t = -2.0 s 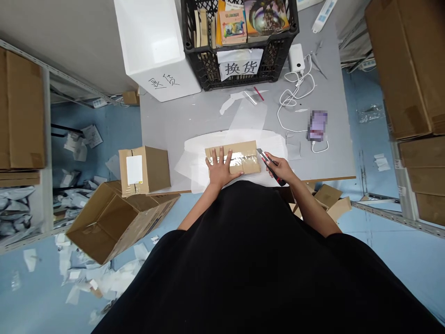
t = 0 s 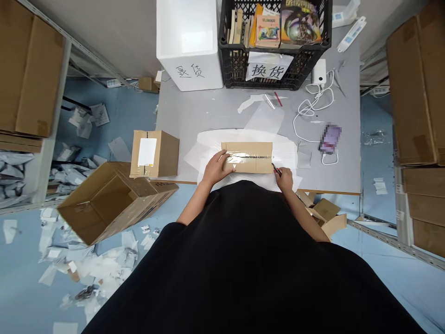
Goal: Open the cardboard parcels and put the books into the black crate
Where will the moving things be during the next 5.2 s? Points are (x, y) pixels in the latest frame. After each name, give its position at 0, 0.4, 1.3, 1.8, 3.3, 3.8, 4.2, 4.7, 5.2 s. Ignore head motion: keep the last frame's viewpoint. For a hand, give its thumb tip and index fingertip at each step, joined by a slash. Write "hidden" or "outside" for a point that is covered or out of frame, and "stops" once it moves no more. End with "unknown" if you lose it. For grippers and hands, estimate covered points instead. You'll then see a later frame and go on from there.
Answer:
red and black utility knife: (278, 172) (279, 174) (281, 181) stops
left hand: (234, 170)/(231, 155) (231, 174)/(230, 158) (233, 173)/(232, 161) (229, 177)/(229, 174) (223, 151)/(227, 142) (226, 138)/(223, 143) (225, 141)/(229, 142) (234, 142)/(231, 134) (234, 157)/(231, 141)
right hand: (277, 172)/(277, 169) (262, 171)/(265, 156) (262, 168)/(267, 161) (269, 179)/(267, 178) (265, 152)/(265, 141) (271, 136)/(270, 137) (271, 138)/(268, 143) (263, 145)/(265, 136) (262, 154)/(264, 145)

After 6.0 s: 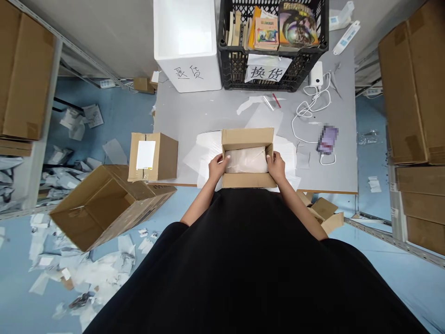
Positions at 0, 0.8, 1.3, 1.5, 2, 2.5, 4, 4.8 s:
taped brown cardboard parcel: (248, 159) (248, 157) (248, 157) (248, 157) (248, 157) (251, 135) (249, 150) (249, 150)
tan book with colourful cover picture: (247, 161) (247, 161) (246, 157) (246, 158) (247, 158) (250, 137) (251, 138) (240, 153)
left hand: (226, 157)/(225, 156) (226, 156)/(225, 146) (244, 165)/(243, 155) (242, 166)/(240, 155) (240, 162)/(239, 150) (242, 143)/(242, 125) (250, 135)/(248, 127) (233, 148)/(233, 145)
right hand: (270, 155)/(271, 152) (270, 155)/(272, 146) (247, 158)/(259, 148) (250, 158)/(260, 150) (253, 154)/(254, 149) (253, 133)/(254, 126) (261, 129)/(261, 128) (267, 145)/(275, 135)

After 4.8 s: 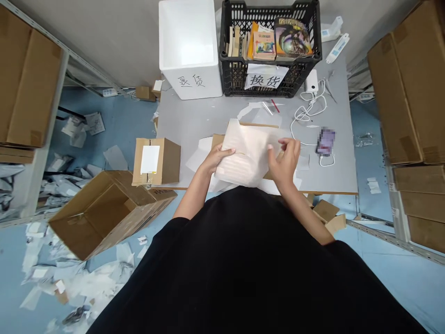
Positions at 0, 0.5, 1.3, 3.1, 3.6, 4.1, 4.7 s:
taped brown cardboard parcel: (250, 153) (250, 153) (247, 149) (330, 262) (327, 239) hidden hidden
tan book with colourful cover picture: (244, 155) (238, 171) (205, 175) hidden (203, 170) stops
left hand: (237, 150)/(236, 148) (231, 171)/(232, 165) (202, 178)/(202, 176) (310, 225)/(312, 226) (296, 192)/(299, 188) (223, 168)/(223, 163) (205, 178)/(195, 176)
right hand: (269, 147)/(276, 138) (243, 172)/(242, 167) (237, 167)/(233, 168) unknown

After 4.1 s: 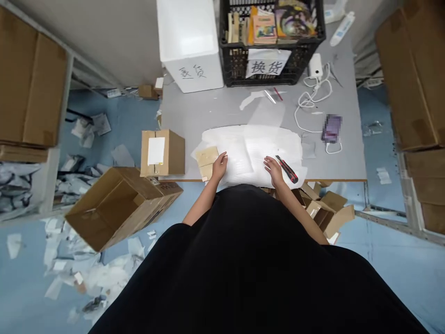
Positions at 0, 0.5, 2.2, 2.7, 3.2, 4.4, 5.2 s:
tan book with colourful cover picture: (207, 161) (210, 163) (242, 161) (244, 160) (248, 154) (248, 166) (252, 151)
left hand: (227, 157)/(227, 153) (209, 169)/(199, 167) (235, 165)/(230, 162) (238, 164)/(232, 163) (251, 162)/(251, 157) (235, 172)/(236, 168) (237, 154)/(239, 152)
right hand: (267, 161)/(266, 158) (222, 168)/(222, 165) (249, 165)/(252, 161) (251, 163)/(253, 160) (250, 153)/(253, 151) (263, 172)/(255, 163) (261, 154)/(260, 152)

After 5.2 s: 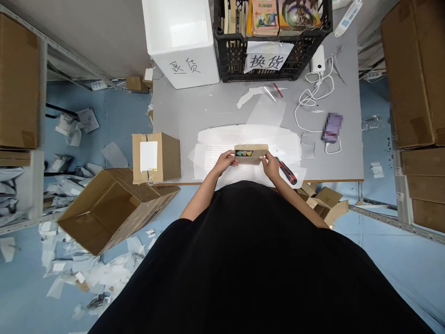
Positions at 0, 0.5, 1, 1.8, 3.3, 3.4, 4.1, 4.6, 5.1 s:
tan book with colourful cover picture: (251, 154) (247, 165) (246, 167) (247, 154) (266, 7) stops
left hand: (235, 158)/(237, 155) (237, 164)/(236, 167) (235, 169)/(234, 166) (237, 155)/(235, 153) (228, 89)/(229, 85) (222, 116)/(223, 114) (212, 164)/(213, 160) (177, 196)/(177, 192) (152, 190)/(154, 188)
right hand: (261, 157)/(259, 155) (257, 166)/(256, 166) (256, 170)/(256, 167) (260, 158)/(259, 155) (274, 92)/(271, 86) (267, 115)/(263, 111) (252, 154)/(247, 152) (201, 164)/(196, 163) (177, 138)/(178, 138)

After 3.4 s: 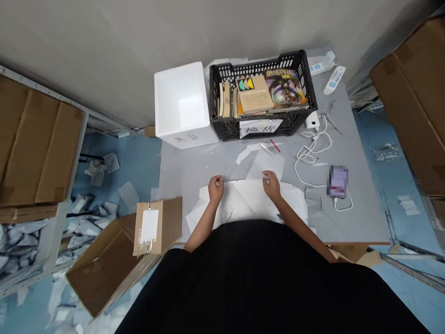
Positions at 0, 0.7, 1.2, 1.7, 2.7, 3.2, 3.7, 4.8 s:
cardboard parcel with white label: (156, 225) (156, 225) (156, 225) (156, 225) (195, 205) (248, 218) (247, 224) (249, 222)
left hand: (221, 181)/(223, 178) (212, 229)/(214, 223) (177, 264)/(178, 259) (153, 257)/(155, 254) (171, 214)/(178, 210) (221, 217)/(227, 213) (224, 224)/(229, 221) (226, 225)/(229, 218)
right hand: (265, 179)/(262, 174) (253, 218)/(248, 214) (201, 230)/(197, 228) (179, 205)/(180, 202) (223, 208)/(219, 206) (277, 232)/(270, 222) (274, 236)/(269, 225) (274, 237)/(270, 224)

